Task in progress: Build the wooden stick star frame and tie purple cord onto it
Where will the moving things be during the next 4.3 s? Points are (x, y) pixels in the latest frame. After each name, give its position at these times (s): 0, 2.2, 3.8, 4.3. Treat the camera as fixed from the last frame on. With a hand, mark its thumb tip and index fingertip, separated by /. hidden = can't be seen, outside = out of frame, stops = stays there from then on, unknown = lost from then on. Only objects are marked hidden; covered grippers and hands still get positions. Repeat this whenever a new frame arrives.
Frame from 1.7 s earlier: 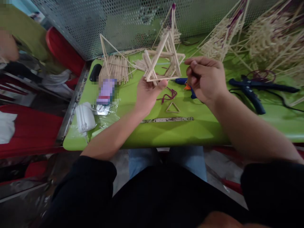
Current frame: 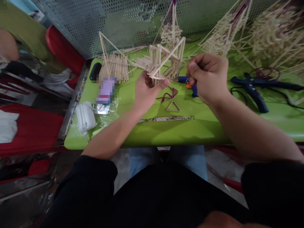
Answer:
layered wooden stick star frame: (166, 62) (165, 83) hidden (170, 68)
left hand: (170, 78)/(159, 74) (161, 83)/(152, 83) unknown
right hand: (184, 60)/(193, 68) (174, 85)/(180, 89) (178, 75)/(174, 68) (197, 55)/(177, 68)

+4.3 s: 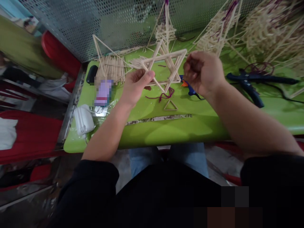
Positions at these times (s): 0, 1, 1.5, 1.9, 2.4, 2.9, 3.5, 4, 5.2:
layered wooden stick star frame: (164, 67) (165, 77) (170, 77) (170, 77) (167, 74) (160, 64) (159, 58) stops
left hand: (154, 70)/(153, 80) (166, 79)/(154, 88) (174, 86)/(163, 93) (174, 87)/(163, 93) (165, 78)/(157, 88) (156, 69)/(155, 81) (151, 67)/(154, 77) (154, 69)/(152, 75) (156, 76)/(149, 70)
right hand: (190, 53)/(171, 67) (167, 76)/(171, 79) (172, 82)/(176, 84) (174, 84)/(173, 86) (178, 77)/(180, 82) (253, 8)/(225, 42) (189, 47)/(180, 69) (175, 63)/(171, 70) (176, 74)/(176, 75)

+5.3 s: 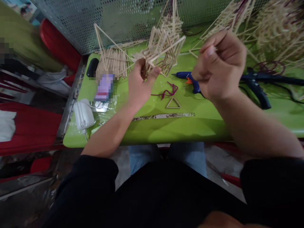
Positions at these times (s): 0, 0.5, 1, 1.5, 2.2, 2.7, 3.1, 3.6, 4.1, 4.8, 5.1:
layered wooden stick star frame: (163, 51) (163, 51) (171, 55) (174, 55) (167, 53) (173, 55) (173, 55) (166, 52) (160, 53) (151, 47) (148, 47)
left hand: (158, 70)/(151, 66) (154, 64)/(151, 69) (163, 69)/(158, 71) (165, 72)/(159, 72) (157, 65)/(156, 71) (163, 72)/(158, 72) (163, 68)/(159, 71) (157, 59)/(157, 72) (141, 51)/(155, 67) (130, 47)/(150, 63) (129, 46)/(148, 61)
right hand: (198, 58)/(192, 63) (197, 45)/(194, 66) (171, 76)/(174, 77) (171, 77)/(170, 81) (175, 73)/(175, 76) (171, 77)/(170, 80) (173, 77)/(172, 80) (187, 67)/(187, 71) (195, 42)/(190, 71) (181, 67)/(182, 64) (177, 81)/(178, 62)

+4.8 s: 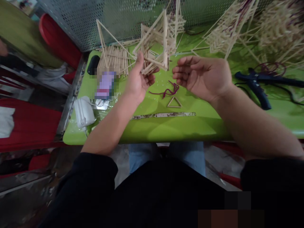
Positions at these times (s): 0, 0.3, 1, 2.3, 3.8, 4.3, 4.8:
layered wooden stick star frame: (154, 44) (152, 44) (136, 32) (140, 36) (169, 42) (173, 45) (161, 37)
left hand: (134, 43)/(152, 61) (132, 42)/(151, 59) (114, 34)/(140, 52) (116, 36)/(141, 55) (148, 47)/(157, 62) (151, 49)/(158, 69) (139, 41)/(153, 57)
right hand: (185, 65)/(186, 63) (180, 79)/(182, 60) (173, 37)/(178, 40) (173, 48)/(175, 45) (189, 54)/(169, 70) (197, 59)/(177, 70) (186, 57)/(171, 66)

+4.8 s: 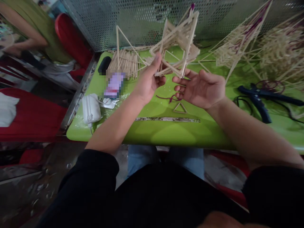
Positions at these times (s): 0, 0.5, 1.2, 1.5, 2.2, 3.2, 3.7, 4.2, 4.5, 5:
layered wooden stick star frame: (177, 47) (179, 54) (179, 50) (188, 52) (180, 46) (177, 43) (180, 48) (168, 50) (170, 51) (174, 54)
left hand: (157, 49)/(166, 64) (159, 54)/(166, 65) (161, 51)/(166, 66) (173, 58)/(175, 62) (159, 60)/(165, 60) (165, 64)/(161, 52) (173, 68)/(162, 56) (159, 54)/(155, 66) (161, 55)/(158, 67) (164, 57)/(162, 68)
right hand: (199, 68)/(183, 74) (183, 85)/(188, 74) (193, 70)/(193, 76) (181, 81)/(183, 77) (204, 66)/(186, 85) (190, 88)/(184, 77) (207, 80)/(201, 62) (187, 81)/(191, 69) (191, 76)/(196, 77) (201, 65)/(204, 64)

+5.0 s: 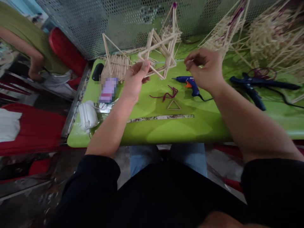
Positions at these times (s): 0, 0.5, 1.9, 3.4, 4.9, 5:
layered wooden stick star frame: (159, 54) (165, 60) (166, 59) (161, 71) stops
left hand: (149, 58)/(150, 69) (155, 63)/(155, 71) (153, 63)/(155, 70) (163, 79)/(163, 80) (163, 84)/(162, 80) (164, 87)/(161, 79)
right hand: (187, 61)/(190, 60) (180, 71)/(182, 65) (184, 56)/(186, 66) (163, 88)/(170, 77) stops

